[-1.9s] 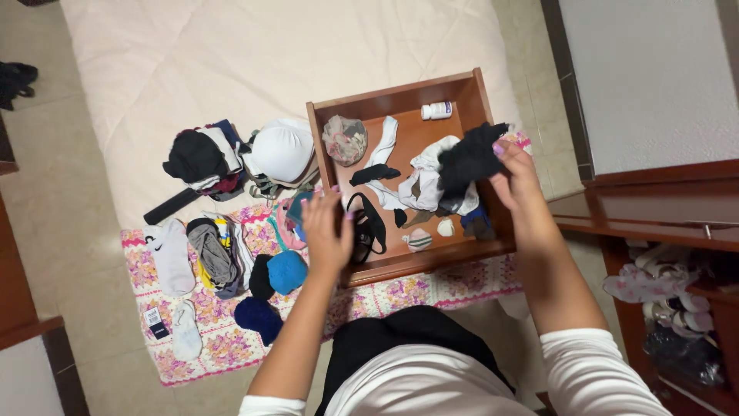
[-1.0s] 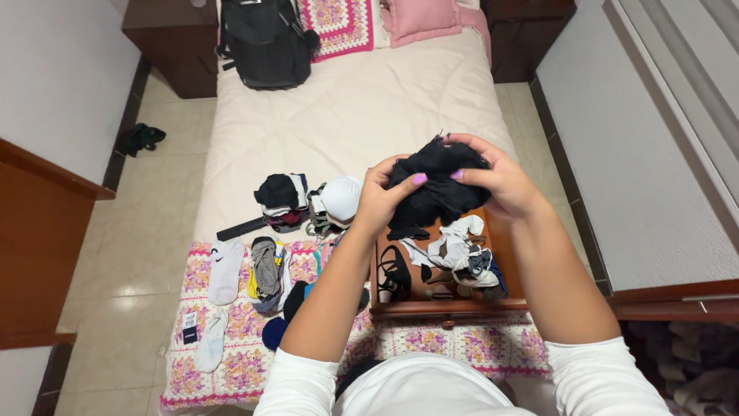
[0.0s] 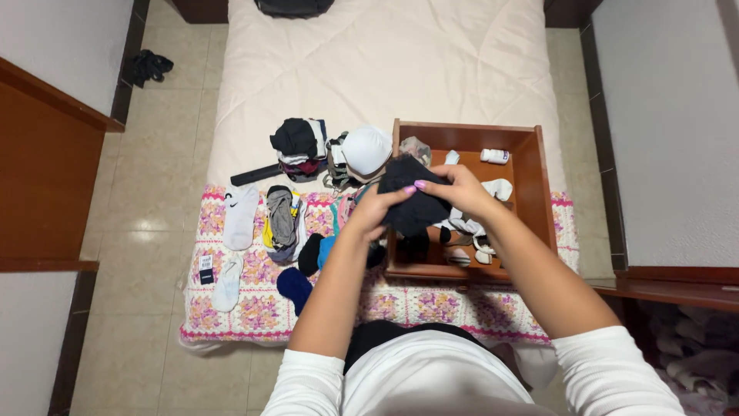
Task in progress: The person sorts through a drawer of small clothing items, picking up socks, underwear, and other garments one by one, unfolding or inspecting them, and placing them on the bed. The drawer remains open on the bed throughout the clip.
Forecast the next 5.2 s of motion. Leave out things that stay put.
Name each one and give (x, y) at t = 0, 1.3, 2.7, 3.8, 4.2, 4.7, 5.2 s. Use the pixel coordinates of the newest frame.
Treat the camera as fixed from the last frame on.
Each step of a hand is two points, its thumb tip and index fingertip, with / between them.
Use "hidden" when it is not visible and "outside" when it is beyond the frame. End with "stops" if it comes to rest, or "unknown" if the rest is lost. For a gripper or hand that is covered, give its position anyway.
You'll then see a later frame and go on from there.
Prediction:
black underwear: (411, 196) (372, 188) hidden (419, 261) stops
pink floral underwear: (463, 223) (463, 223) (495, 129) (517, 115) (522, 116) (542, 117) (545, 140)
left hand: (418, 189)/(415, 182) (369, 192)/(355, 178) (512, 108)/(524, 103) (503, 114)/(507, 118) (483, 103)/(511, 124) (501, 176)/(495, 178) (497, 215)/(495, 204)
right hand: (415, 187)/(413, 174) (461, 222)/(459, 214) (522, 165)/(530, 127) (569, 105)/(570, 118) (589, 116)/(572, 97) (638, 108)/(600, 69) (668, 93)/(626, 41)

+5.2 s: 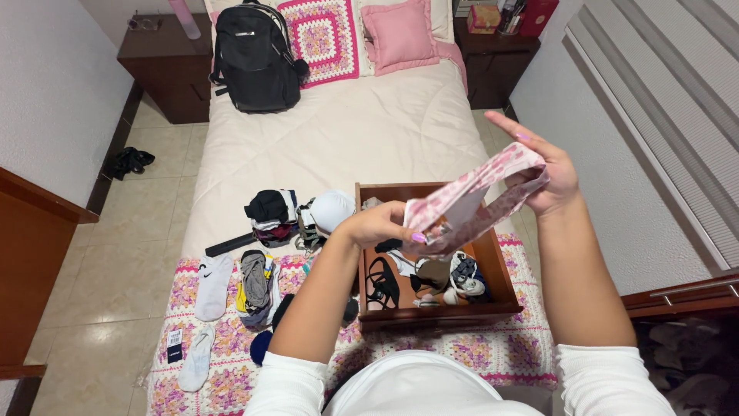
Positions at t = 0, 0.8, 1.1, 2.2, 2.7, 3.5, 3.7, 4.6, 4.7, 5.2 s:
pink floral underwear: (473, 196) (431, 171) (428, 167) (380, 160) (402, 177) (406, 200) (405, 187) (397, 229) (389, 219) (361, 258)
left hand: (424, 241)/(422, 233) (389, 138)/(425, 126) (421, 131)/(433, 105) (345, 124)/(340, 110) (340, 143)/(328, 127) (415, 176)/(414, 171) (413, 164)/(417, 157) (388, 243)/(396, 244) (373, 252)/(388, 242) (350, 257)/(344, 251)
right hand: (520, 141)/(488, 114) (500, 156)/(486, 143) (469, 183)/(458, 167) (456, 190)/(463, 180) (483, 162)/(506, 158) (433, 168)/(428, 137) (438, 187)/(438, 151) (405, 213)/(391, 216) (386, 225)/(384, 220) (352, 260)/(352, 250)

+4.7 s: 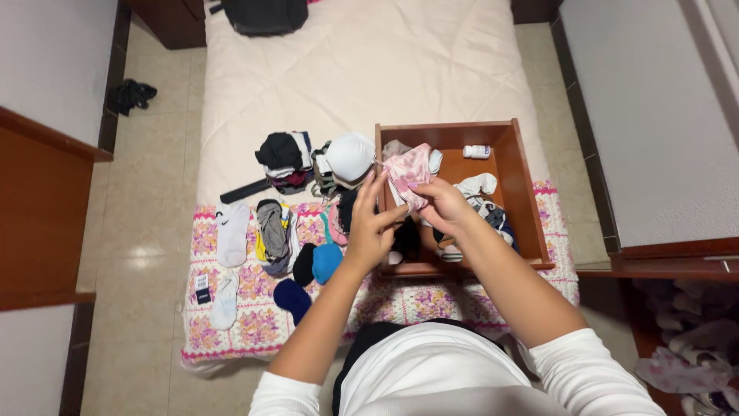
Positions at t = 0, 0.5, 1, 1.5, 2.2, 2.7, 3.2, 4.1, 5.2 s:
pink floral underwear: (409, 171) (378, 210) (368, 207) (363, 213) (349, 201) (349, 211) stops
brown thong: (459, 222) (459, 222) (459, 222) (459, 222) (459, 217) (457, 176) (441, 169) (450, 168) (441, 165)
left hand: (392, 217)/(410, 208) (365, 209)/(359, 202) (360, 213)/(357, 208) (363, 220)/(339, 207) (374, 200)/(369, 183) (446, 189)/(447, 185) (437, 163)/(436, 164) (437, 149)/(405, 131) (438, 160)/(446, 136)
right hand: (407, 183)/(404, 177) (367, 215)/(368, 204) (402, 212)/(400, 202) (441, 228)/(440, 222) (455, 237)/(459, 232) (466, 192)/(466, 184) (443, 215)/(430, 210) (461, 204)/(463, 151) (469, 225)/(462, 208)

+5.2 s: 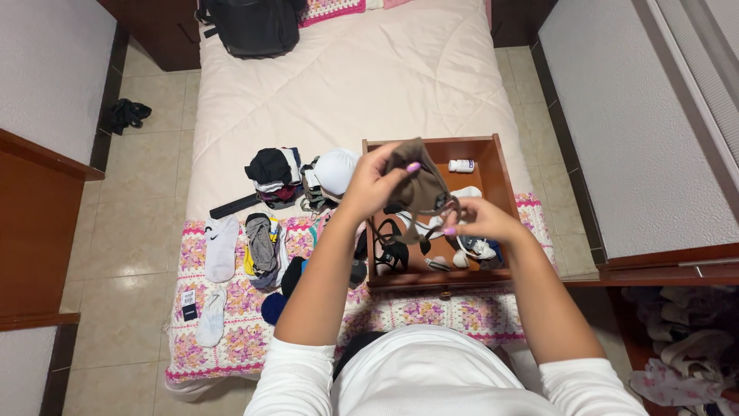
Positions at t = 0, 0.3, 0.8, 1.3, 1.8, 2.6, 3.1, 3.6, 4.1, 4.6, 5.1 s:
brown thong: (416, 176) (388, 171) (396, 169) (419, 183) (396, 156) (396, 177) (361, 210) (358, 201) (350, 202) (355, 189) (353, 210)
blue-gray lace underwear: (478, 247) (478, 247) (478, 247) (478, 247) (478, 247) (478, 247) (478, 247) (478, 247) (478, 247) (473, 220) (487, 185)
white thong: (482, 246) (482, 246) (482, 246) (482, 246) (482, 246) (482, 246) (482, 246) (482, 246) (482, 246) (464, 220) (464, 172)
left hand: (411, 172)/(417, 149) (371, 152)/(367, 140) (386, 157)/(385, 151) (419, 183)/(419, 175) (400, 145)/(394, 142) (387, 195)/(369, 177) (356, 213)/(355, 211) (350, 206)/(340, 194) (367, 209)/(364, 191) (373, 205)/(369, 189) (476, 201)/(459, 160)
right hand: (445, 232)/(439, 215) (470, 210)/(466, 196) (441, 199)/(440, 195) (404, 167)/(409, 162) (384, 236)/(389, 205) (399, 183)/(397, 177) (367, 216)/(370, 207) (446, 231)/(444, 230) (457, 238)/(460, 227) (476, 219)/(477, 215) (501, 174)/(500, 162)

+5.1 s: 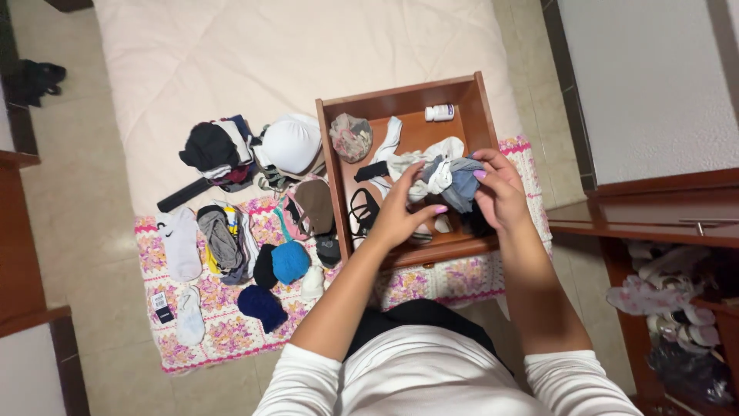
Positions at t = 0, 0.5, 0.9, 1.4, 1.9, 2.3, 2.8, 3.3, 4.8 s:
blue-gray lace underwear: (462, 183) (473, 184) (454, 179) (442, 196) (433, 188) (452, 188) (448, 198) (436, 201) (410, 141)
white thong: (431, 179) (390, 206) (351, 244) stops
left hand: (448, 212)/(425, 158) (401, 166)/(400, 162) (449, 179)/(439, 153) (370, 153)/(368, 191) (423, 183)/(429, 192) (383, 162)/(391, 160) (438, 200)/(451, 210) (420, 225)/(412, 236) (299, 141)/(288, 128)
right hand: (476, 172)/(475, 154) (491, 162)/(485, 147) (473, 173)/(476, 154) (496, 161)/(480, 173) (455, 173)/(446, 166) (471, 158)/(466, 149) (474, 170)/(455, 132) (468, 171)/(451, 132) (543, 114)/(570, 94)

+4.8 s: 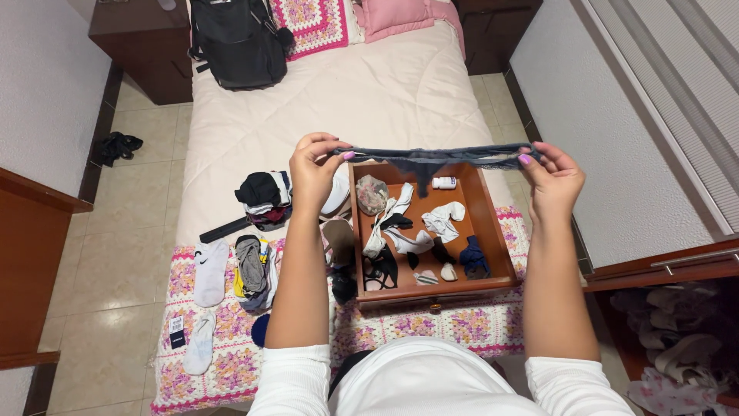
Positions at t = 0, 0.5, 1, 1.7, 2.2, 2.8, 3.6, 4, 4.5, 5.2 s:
blue-gray lace underwear: (427, 162) (426, 184) (426, 193) (409, 181) (422, 194) (397, 180) (340, 226) (342, 233) (342, 221) (338, 212)
black strappy thong: (380, 269) (380, 269) (380, 269) (380, 269) (380, 269) (380, 269) (380, 269) (380, 269) (380, 269) (385, 234)
left hand: (351, 152)/(347, 142) (369, 156)/(361, 155) (440, 166)/(438, 158) (379, 141)/(376, 144) (433, 181)/(422, 156) (404, 166)/(398, 172) (341, 216)/(339, 214) (344, 229)/(333, 227) (342, 232)/(341, 221) (354, 228)/(359, 224)
right hand: (520, 154)/(537, 142) (499, 158)/(514, 160) (435, 165)/(430, 153) (420, 189)/(416, 185) (420, 183)/(416, 179) (442, 180)/(405, 233) (341, 219)/(340, 221) (390, 219)/(386, 219) (443, 241)/(440, 239) (393, 238)/(390, 227)

